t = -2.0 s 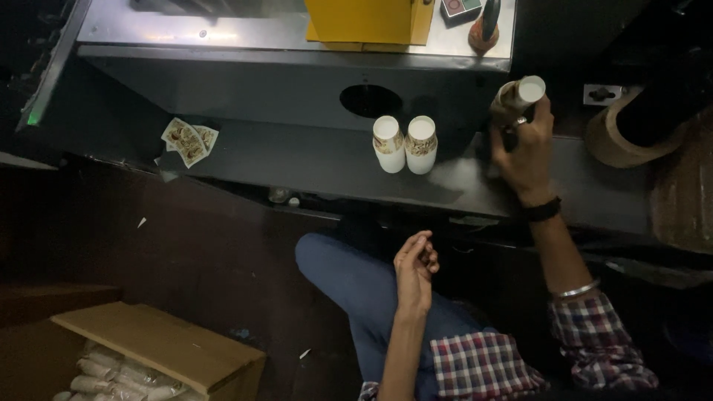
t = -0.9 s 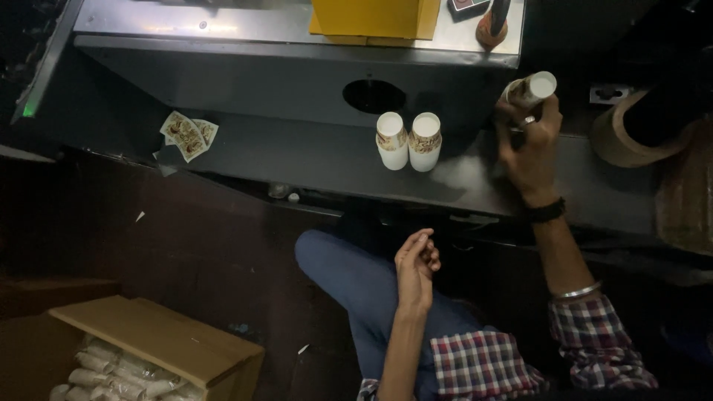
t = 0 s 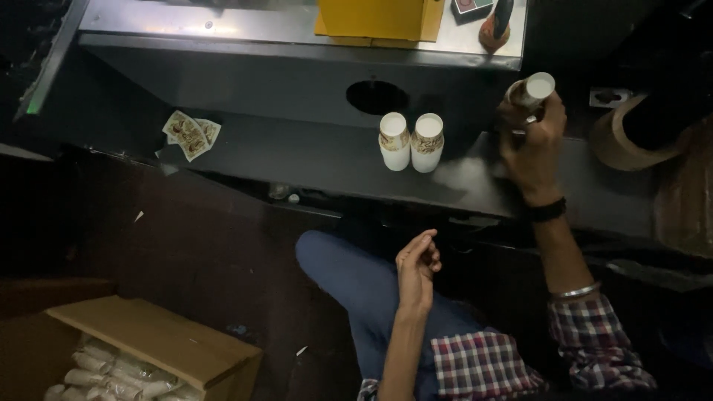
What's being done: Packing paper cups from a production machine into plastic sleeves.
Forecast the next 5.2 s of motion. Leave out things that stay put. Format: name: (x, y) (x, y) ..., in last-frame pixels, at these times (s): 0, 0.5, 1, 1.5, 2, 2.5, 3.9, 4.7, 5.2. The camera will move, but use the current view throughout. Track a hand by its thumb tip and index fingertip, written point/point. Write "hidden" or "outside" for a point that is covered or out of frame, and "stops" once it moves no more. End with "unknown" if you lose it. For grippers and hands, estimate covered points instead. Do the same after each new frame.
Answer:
short stack of printed paper cups: (533, 94) (537, 100) (540, 96) (538, 96) (542, 97) (563, 93) (566, 104) (577, 104) (594, 103)
right hand: (501, 125)/(511, 106) (505, 125)/(506, 119) (503, 126)/(506, 114) (502, 125)/(505, 108) (503, 127)/(506, 108) (530, 115)/(523, 98) (550, 116)/(586, 93) (591, 111)/(573, 93) (582, 110)/(600, 84)

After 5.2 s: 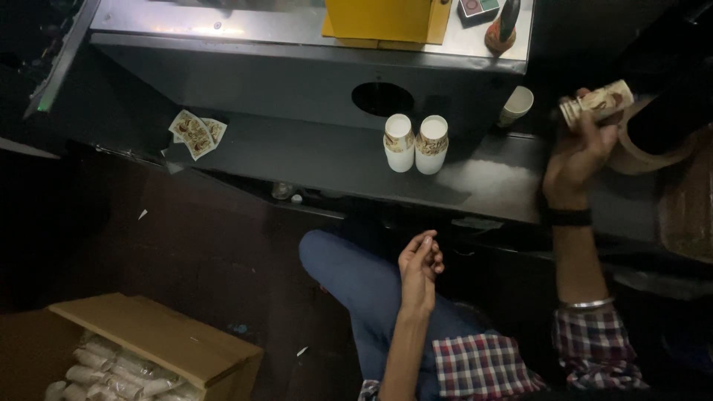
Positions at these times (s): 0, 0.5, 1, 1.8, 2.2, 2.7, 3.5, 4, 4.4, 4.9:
short stack of printed paper cups: (598, 104) (551, 92) (548, 94) (538, 97) (533, 94) (532, 93) stops
right hand: (586, 110)/(605, 84) (517, 102)/(547, 77) (505, 104)/(533, 84) (504, 106)/(531, 83) (501, 106)/(528, 83) (500, 111)/(527, 82) (500, 113)/(538, 73) stops

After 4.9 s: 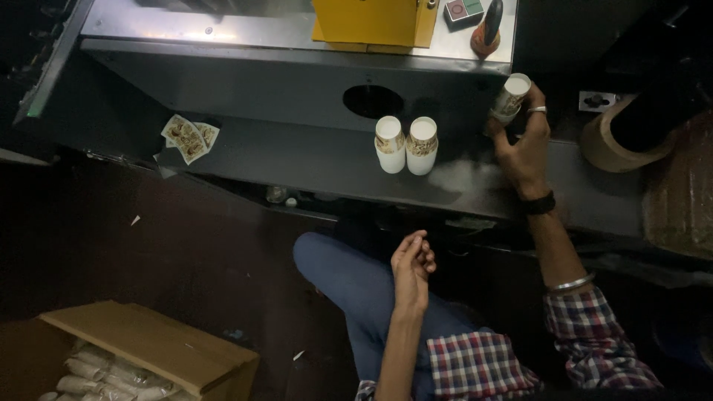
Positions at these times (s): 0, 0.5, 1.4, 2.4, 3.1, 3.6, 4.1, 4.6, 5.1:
tall stack of printed paper cups: hidden hidden hidden hidden (473, 246) (464, 259) (460, 243) (454, 206) (450, 164)
stack of printed paper cups: hidden hidden hidden hidden hidden hidden hidden (430, 278) (422, 261)
left hand: (418, 237)/(425, 233) (418, 238)/(425, 233) (411, 240)/(418, 234) (400, 214)/(411, 208) (379, 236)/(402, 204) (375, 232)/(385, 211) (422, 283)/(442, 228) (431, 268)/(433, 226) (415, 261)/(419, 224)
right hand: (488, 119)/(520, 78) (503, 124)/(544, 73) (530, 120)/(584, 85) unknown

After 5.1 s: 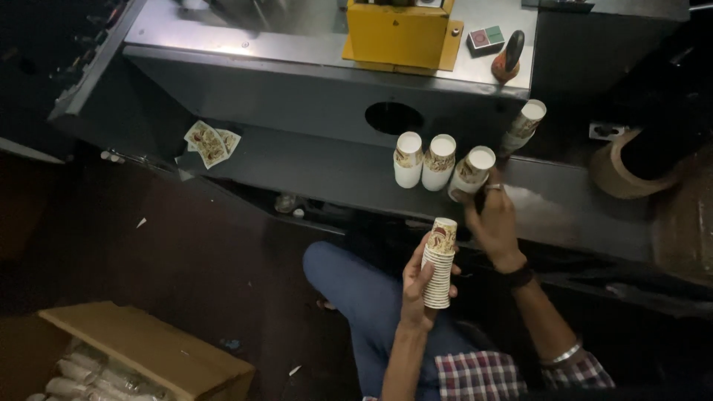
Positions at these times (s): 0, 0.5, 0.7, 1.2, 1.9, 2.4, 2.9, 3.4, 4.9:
short stack of printed paper cups: (527, 118) (527, 118) (527, 118) (527, 118) (527, 118) (560, 92) (548, 131) (548, 131) (558, 123)
stack of printed paper cups: (439, 264) (453, 280) (444, 266) (511, 202) (501, 180) (501, 180) (498, 180) (493, 186) (493, 186)
left hand: (432, 263)/(436, 231) (423, 253)/(453, 252) (409, 250)/(443, 243) (428, 252)/(451, 242) (434, 252)/(450, 247) (432, 252)/(448, 247) (430, 252)/(445, 245) (431, 251)/(445, 246) (426, 252)/(438, 247)
right hand: (456, 193)/(480, 166) (454, 256)/(456, 226) (444, 272)/(461, 236) (484, 222)/(505, 206) (538, 125)/(576, 84) (542, 104)/(565, 64) (489, 205)/(522, 160) (537, 160)/(560, 118) (547, 127)/(579, 117)

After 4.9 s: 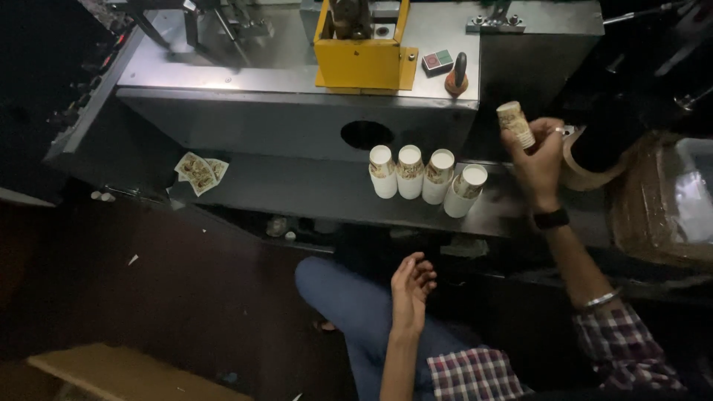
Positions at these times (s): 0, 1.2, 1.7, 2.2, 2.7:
short stack of printed paper cups: (516, 126) (514, 143) stops
stack of printed paper cups: (465, 190) (485, 181) (571, 221) (414, 225) (292, 227)
left hand: (410, 258)/(422, 253) (407, 261)/(418, 256) (449, 273)/(459, 270) (472, 264)/(483, 266) (269, 330)/(276, 318)
right hand: (508, 131)/(535, 119) (473, 195)/(495, 170) (442, 188)/(455, 167) (393, 201)/(399, 171) (285, 243)/(279, 206)

